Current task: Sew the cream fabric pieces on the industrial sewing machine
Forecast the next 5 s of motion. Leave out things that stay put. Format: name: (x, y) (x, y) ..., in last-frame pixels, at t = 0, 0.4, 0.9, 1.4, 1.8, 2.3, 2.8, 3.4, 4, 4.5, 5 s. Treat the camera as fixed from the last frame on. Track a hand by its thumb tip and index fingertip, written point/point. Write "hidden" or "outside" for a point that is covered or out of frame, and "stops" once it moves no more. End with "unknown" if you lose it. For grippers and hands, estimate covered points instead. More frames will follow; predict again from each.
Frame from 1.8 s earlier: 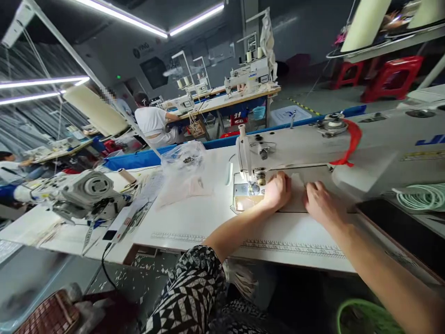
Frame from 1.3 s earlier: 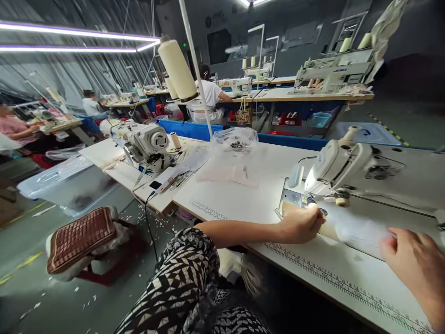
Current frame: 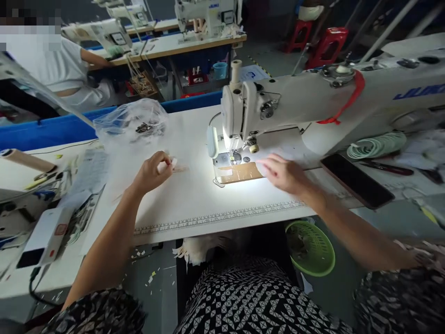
cream fabric piece: (149, 181) (188, 187) (200, 185) (200, 185) (201, 186) (202, 190) (204, 184) (206, 184) (206, 181) (205, 180) (186, 193)
small translucent white strip: (226, 173) (228, 171) (230, 172) (231, 173) (232, 170) (234, 168) hidden hidden hidden hidden (226, 173)
left hand: (173, 166)/(169, 166) (225, 169)/(217, 175) (227, 170)/(221, 173) unknown
right hand: (265, 168)/(256, 164) (233, 180)/(233, 178) (237, 176)/(236, 176) (238, 176)/(234, 174) (236, 177)/(234, 177) (241, 170)/(240, 172) (248, 163)/(246, 167) (245, 153)/(246, 157) (244, 152)/(247, 155) (246, 151)/(249, 156) (233, 172)/(233, 174)

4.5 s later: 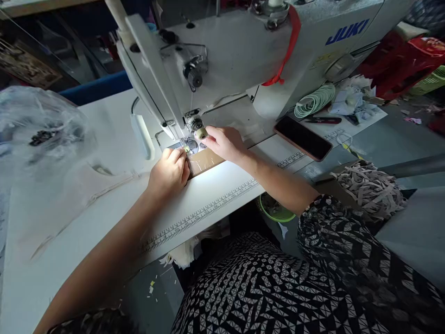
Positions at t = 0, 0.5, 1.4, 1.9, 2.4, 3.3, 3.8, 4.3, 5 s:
cream fabric piece: (160, 186) (140, 210) (132, 232) (136, 223) (135, 226) (119, 219) (125, 221) (117, 221) (133, 197)
dark thread snips: (323, 120) (323, 120) (323, 120) (321, 120) (230, 156) (336, 125) (328, 120) stops
small translucent white strip: hidden (179, 172) (184, 179) (184, 179) (184, 179) (184, 179) (184, 179) (191, 177) (188, 162)
left hand: (187, 162)/(192, 156) (162, 161)/(161, 167) (152, 186)/(148, 191) (153, 184)/(148, 189) (152, 185)/(149, 189) (105, 194)/(109, 194) (118, 181)/(125, 183) (91, 193)/(95, 193) (184, 161)/(179, 166)
right hand: (198, 136)/(205, 140) (190, 166)/(192, 167) (223, 158)/(221, 161) (320, 124)/(314, 124) (232, 160)/(226, 151) (319, 121)/(318, 126) (339, 115)/(325, 111) (219, 179)/(209, 172) (194, 170)/(194, 164)

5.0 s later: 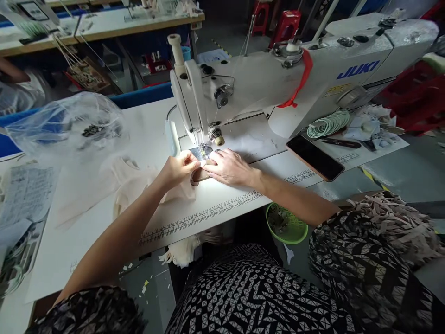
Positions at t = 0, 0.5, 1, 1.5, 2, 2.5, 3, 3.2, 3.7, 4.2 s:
cream fabric piece: (153, 187) (151, 189) (150, 189) (147, 197) (148, 191) (146, 189) (145, 189) (146, 188) (146, 187) (163, 186)
right hand: (207, 172)/(208, 167) (213, 167)/(215, 167) (210, 167)/(209, 167) (209, 168)/(210, 167) (218, 154)/(219, 159) (219, 151)/(219, 155) (211, 138)/(219, 149) (213, 143)/(221, 151) (214, 142)/(220, 151) (179, 220)/(175, 189)

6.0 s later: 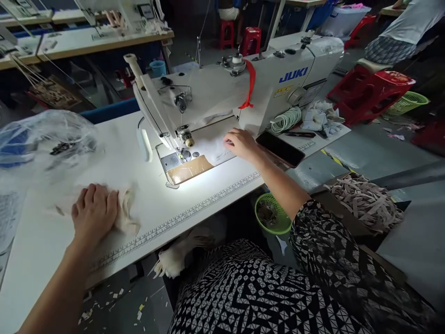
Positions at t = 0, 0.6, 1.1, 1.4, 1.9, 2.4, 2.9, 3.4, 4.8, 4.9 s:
cream fabric piece: (104, 212) (95, 207) (95, 207) (95, 207) (95, 207) (95, 207) (92, 213) (98, 213) (146, 202) (149, 201)
small translucent white strip: hidden hidden hidden (210, 151) (180, 173) (180, 173) (180, 173) (180, 173) (183, 169) (184, 167)
left hand: (115, 194)/(106, 180) (220, 160)/(222, 154) (220, 136)/(219, 141) (205, 152)/(204, 155) (133, 190)/(140, 186) (120, 197)/(122, 193) (121, 199)/(120, 205) (115, 190)/(109, 187) (182, 166)/(178, 171) (182, 167)/(179, 171)
right hand: (227, 142)/(225, 144) (229, 142)/(227, 144) (231, 141)/(229, 142) (232, 142)/(229, 142) (231, 142)/(229, 142) (228, 145)/(224, 146) (220, 149)/(216, 153) (197, 180)/(192, 175) (186, 177)/(190, 175) (187, 176)/(189, 174)

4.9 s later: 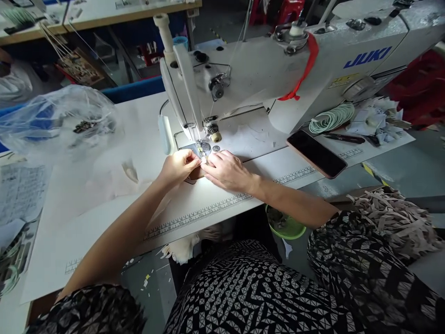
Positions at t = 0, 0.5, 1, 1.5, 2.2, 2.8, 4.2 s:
small translucent white strip: (203, 162) (203, 166) (203, 161) hidden hidden hidden (185, 164)
left hand: (200, 161)/(197, 165) (199, 160)/(196, 164) (197, 158)/(198, 160) (203, 174)/(207, 164) (202, 167)/(207, 160) (201, 166)/(204, 160) (180, 160)/(176, 166)
right hand: (205, 172)/(206, 169) (209, 168)/(210, 168) (210, 167)/(208, 165) (208, 166)/(204, 162) (217, 157)/(213, 160) (211, 140)/(215, 146) (192, 172)/(200, 164)

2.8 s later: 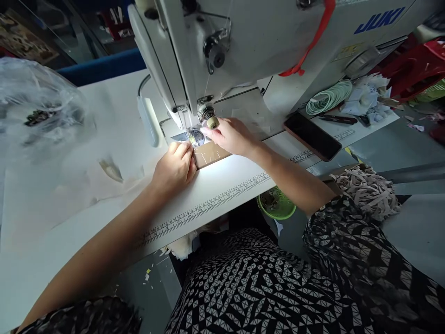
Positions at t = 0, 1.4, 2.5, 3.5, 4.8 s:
cream fabric piece: (160, 184) (149, 196) (141, 222) (117, 219) (137, 213)
small translucent white strip: hidden (176, 157) (183, 178) (189, 167) (188, 167)
left hand: (194, 158)/(196, 150) (170, 153)/(166, 159) (133, 202)/(128, 205) (119, 178)/(122, 165) (154, 178)/(152, 184)
right hand: (204, 128)/(207, 134) (185, 166)/(193, 155) (182, 178)/(177, 173) (201, 152)/(201, 153) (208, 165)/(197, 166)

